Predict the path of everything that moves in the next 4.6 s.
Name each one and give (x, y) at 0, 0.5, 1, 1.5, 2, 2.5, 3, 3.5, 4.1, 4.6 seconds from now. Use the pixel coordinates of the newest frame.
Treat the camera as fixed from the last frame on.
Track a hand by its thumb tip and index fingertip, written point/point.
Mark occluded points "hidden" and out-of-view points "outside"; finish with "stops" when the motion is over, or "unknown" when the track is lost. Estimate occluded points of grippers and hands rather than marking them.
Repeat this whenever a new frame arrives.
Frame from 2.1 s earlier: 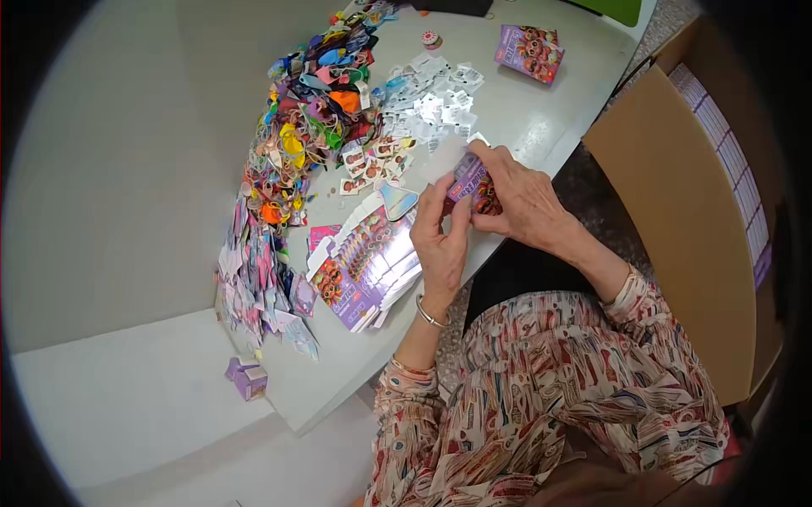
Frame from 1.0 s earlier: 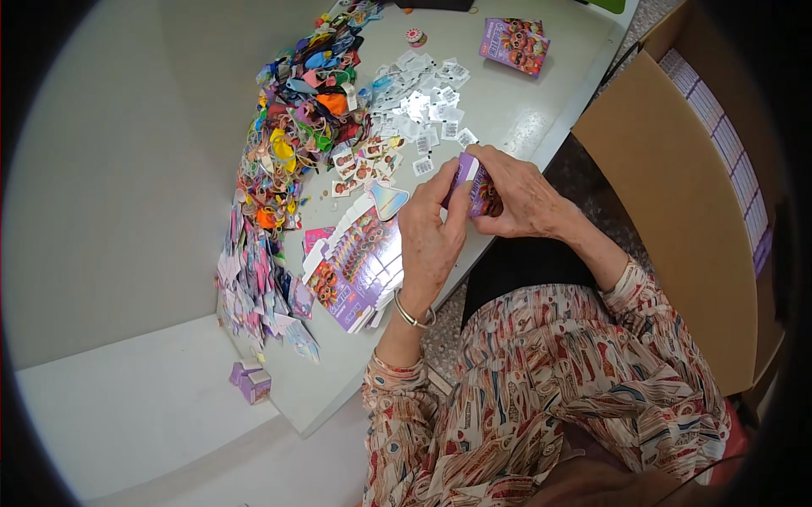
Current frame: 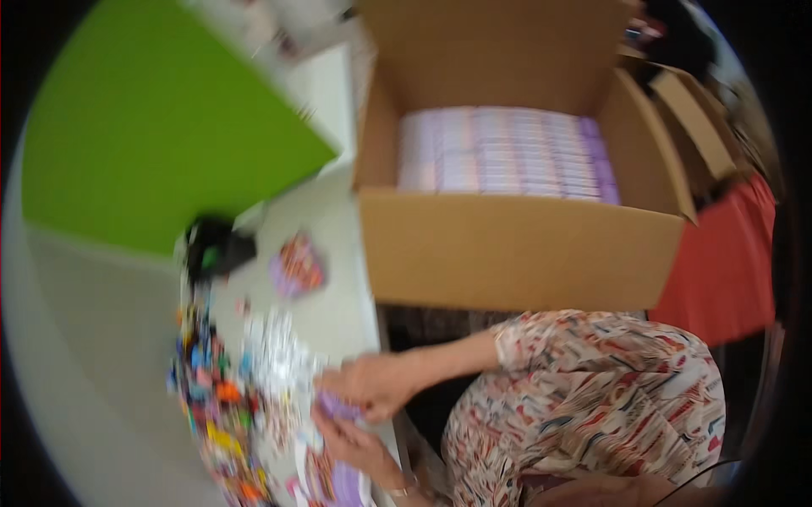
purple printed carton: (339, 407) (343, 389) (339, 393) (337, 346) (330, 331) (296, 258) (308, 289) stops
purple printed carton: (343, 477) (343, 477) (343, 477) (343, 477) (343, 477) (343, 477) (343, 477) (336, 464) (323, 465) (344, 437)
left hand: (338, 416)/(312, 406) (338, 399)/(313, 385) (333, 399)/(318, 385) (375, 375)/(347, 361) (382, 368)/(352, 356) (392, 432)/(357, 425) (332, 446)/(289, 442) (341, 445)/(308, 443) (320, 452)/(310, 454) (350, 443)/(327, 429)
right hand: (368, 412)/(323, 380) (363, 391)/(313, 352) (354, 397)/(306, 361) (329, 385)/(331, 311) (332, 361)/(322, 292) (309, 278)/(279, 236) (332, 372)/(297, 342) (378, 461)/(346, 430) (360, 469)/(328, 421) (372, 446)/(354, 419)

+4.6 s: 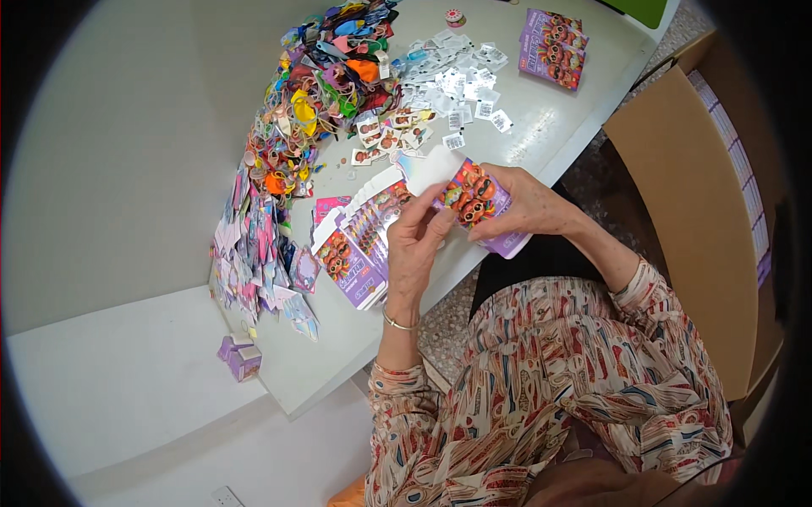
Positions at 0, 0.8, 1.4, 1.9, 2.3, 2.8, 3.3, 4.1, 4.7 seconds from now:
purple printed carton: (480, 203) (498, 216) (507, 220) (512, 224) (501, 199) (525, 147) (514, 157) (523, 137) (522, 151)
holographic shaped card: (406, 165) (406, 165) (406, 165) (406, 165) (406, 165) (428, 166) (432, 146) (487, 172) (449, 145)
left hand: (449, 216)/(435, 183) (485, 239)/(470, 182) (466, 207)/(469, 189) (478, 223)/(481, 198) (450, 189)/(451, 174) (437, 176)/(418, 155) (410, 149)/(403, 135) (482, 174)/(470, 149) (408, 135)/(406, 134)
right hand: (474, 238)/(474, 198) (499, 257)/(485, 213) (506, 258)/(502, 211) (507, 257)/(506, 211) (562, 209)/(514, 118) (530, 178)/(534, 116) (524, 190)/(525, 129) (538, 128)/(500, 132) (520, 181)/(534, 123)

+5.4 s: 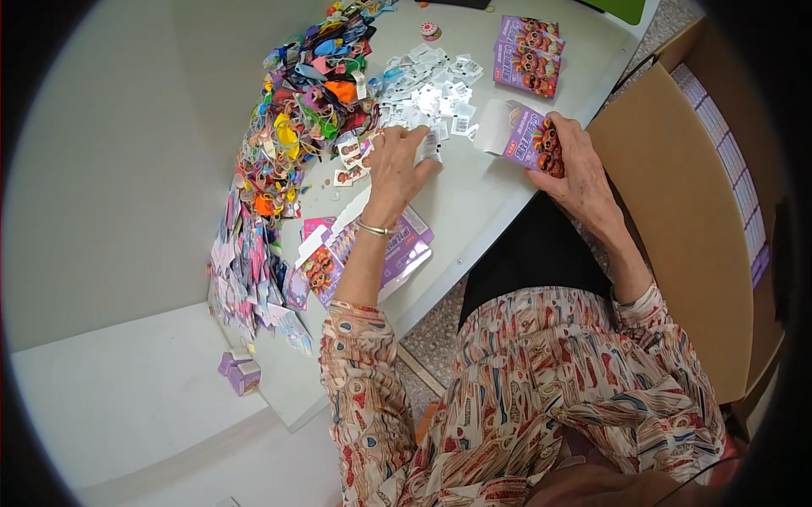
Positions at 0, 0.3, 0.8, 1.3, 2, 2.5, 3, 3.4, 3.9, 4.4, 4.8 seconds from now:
purple printed carton: (533, 141) (533, 139) (506, 156) (485, 170) (493, 154) (479, 166) (462, 170) (470, 158) (477, 153) (481, 158) (480, 160)
small white barcode packet: (430, 147) (432, 147) (464, 152) (459, 218) (454, 215) hidden hidden hidden hidden hidden hidden
cartoon doll sticker: (348, 176) (348, 176) (348, 176) (348, 176) (348, 176) (345, 175) (390, 154) hidden hidden hidden hidden
left hand: (434, 163)/(427, 139) (433, 154)/(428, 140) (458, 146)/(450, 143) (444, 173)/(439, 170) (444, 210)/(438, 201) (340, 177)/(333, 176) (376, 159)/(372, 148) (415, 175)/(401, 156) (410, 172)/(392, 147) (299, 191)/(297, 188) (308, 188)/(308, 182)
right hand: (538, 171)/(553, 116) (537, 167)/(553, 112) (524, 186)/(521, 125) (499, 200)/(501, 139) (497, 187)/(507, 126) (488, 197)/(493, 137) (471, 201)/(475, 141) (472, 193)/(487, 133) (475, 186)/(496, 123) (483, 187)/(490, 127) (487, 186)/(492, 130)

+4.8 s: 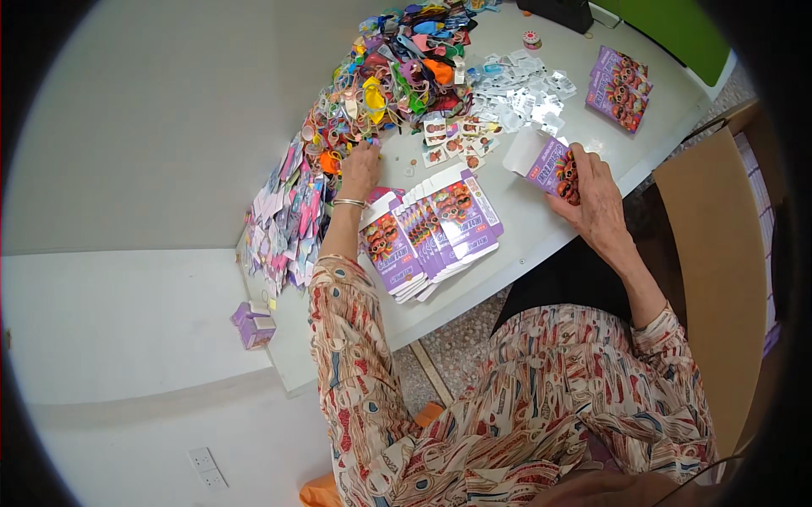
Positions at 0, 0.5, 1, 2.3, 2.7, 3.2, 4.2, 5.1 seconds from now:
purple printed carton: (557, 171) (556, 172) (555, 173) (525, 187) (536, 181) (540, 202) (541, 199) (556, 207)
small red toy accessory: hidden hidden (348, 165) (502, 168) (520, 159) hidden hidden hidden
left hand: (374, 159)/(375, 153) (374, 197)/(372, 185) (353, 170)/(349, 164) (490, 165)/(487, 148) (514, 195)/(494, 164) (520, 209)/(516, 184) (520, 200)/(516, 183) (529, 219)/(537, 186)
right hand: (557, 197)/(574, 146) (556, 198)/(571, 147) (557, 199)/(573, 146) (525, 217)/(539, 162) (520, 211)/(548, 145) (532, 224)/(538, 162) (529, 233)/(542, 158) (564, 193)/(553, 177)

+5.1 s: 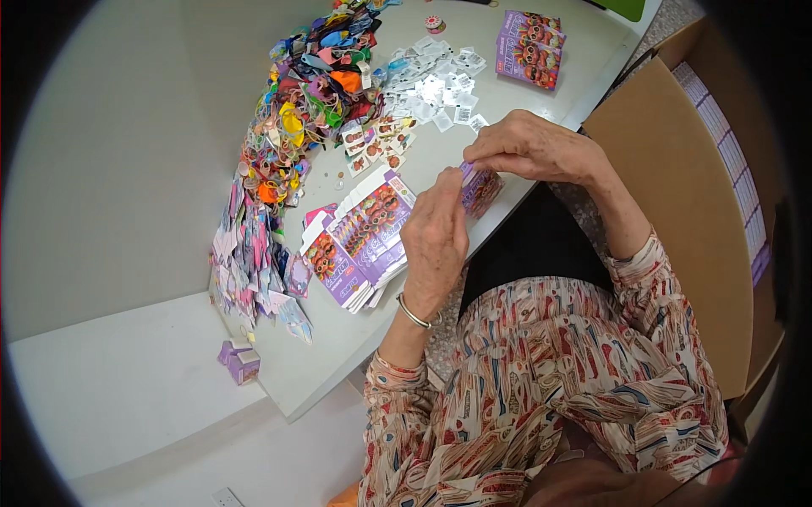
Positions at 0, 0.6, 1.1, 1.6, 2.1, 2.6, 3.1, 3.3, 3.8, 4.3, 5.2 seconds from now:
purple printed carton: (477, 188) (478, 189) (477, 187) (477, 191) (477, 186) (508, 143) (533, 99) stops
purple printed carton: (383, 217) (383, 217) (383, 217) (383, 217) (383, 217) (383, 217) (393, 224) (412, 212) (445, 185) (469, 211) (479, 214)
left hand: (457, 204)/(454, 170) (458, 216)/(466, 182) (464, 208)/(463, 183) (460, 214)/(459, 191) (467, 220)/(464, 189) (447, 212)/(416, 177) (407, 205)/(386, 181) (403, 177)/(400, 166) (428, 194)/(406, 164) (456, 222)/(448, 183) (469, 232)/(444, 177)
right hand: (485, 171)/(472, 157) (499, 188)/(483, 169) (496, 185)/(479, 159) (500, 187)/(482, 162) (501, 193)/(485, 158) (499, 167)/(521, 100) (447, 206)/(452, 140) (419, 238)/(430, 166) (453, 213)/(460, 156) (470, 240)/(462, 202) (475, 241)/(468, 207)

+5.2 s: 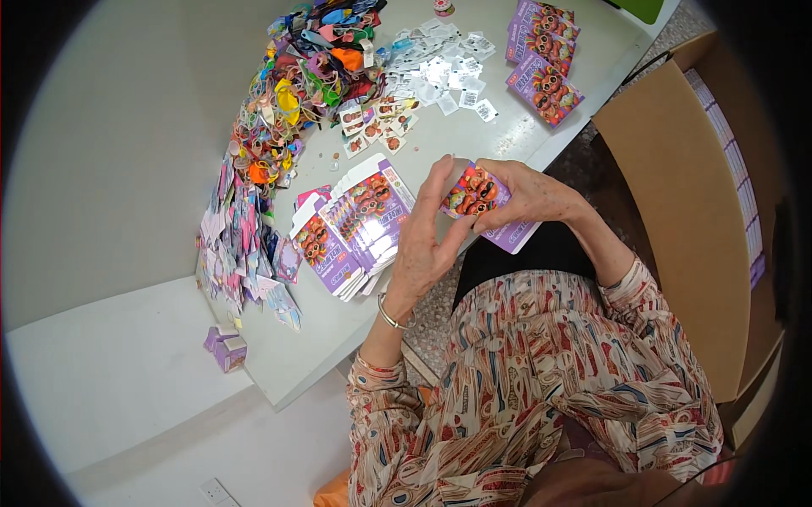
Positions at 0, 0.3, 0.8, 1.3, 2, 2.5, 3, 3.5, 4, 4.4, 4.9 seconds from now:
purple printed carton: (486, 202) (488, 209) (487, 215) (492, 223) (493, 215) (498, 219) (503, 220) (504, 211) (485, 179) (535, 139) (573, 133)
left hand: (472, 220)/(449, 162) (470, 219)/(457, 166) (447, 193)/(452, 176) (444, 196)/(449, 182) (431, 177)/(445, 171) (450, 195)/(458, 183) (458, 208)/(458, 184) (450, 210)/(457, 199) (442, 185)/(451, 180) (484, 154)/(489, 154) (486, 110)/(469, 102)
right hand: (478, 230)/(471, 194) (479, 236)/(473, 198) (476, 231)/(469, 204) (471, 205)/(464, 205) (476, 190)/(471, 195) (476, 192)/(462, 186) (477, 193)/(465, 186) (483, 182)/(471, 169) (517, 169)/(491, 121) (519, 182)/(535, 109) (555, 162)/(579, 110)

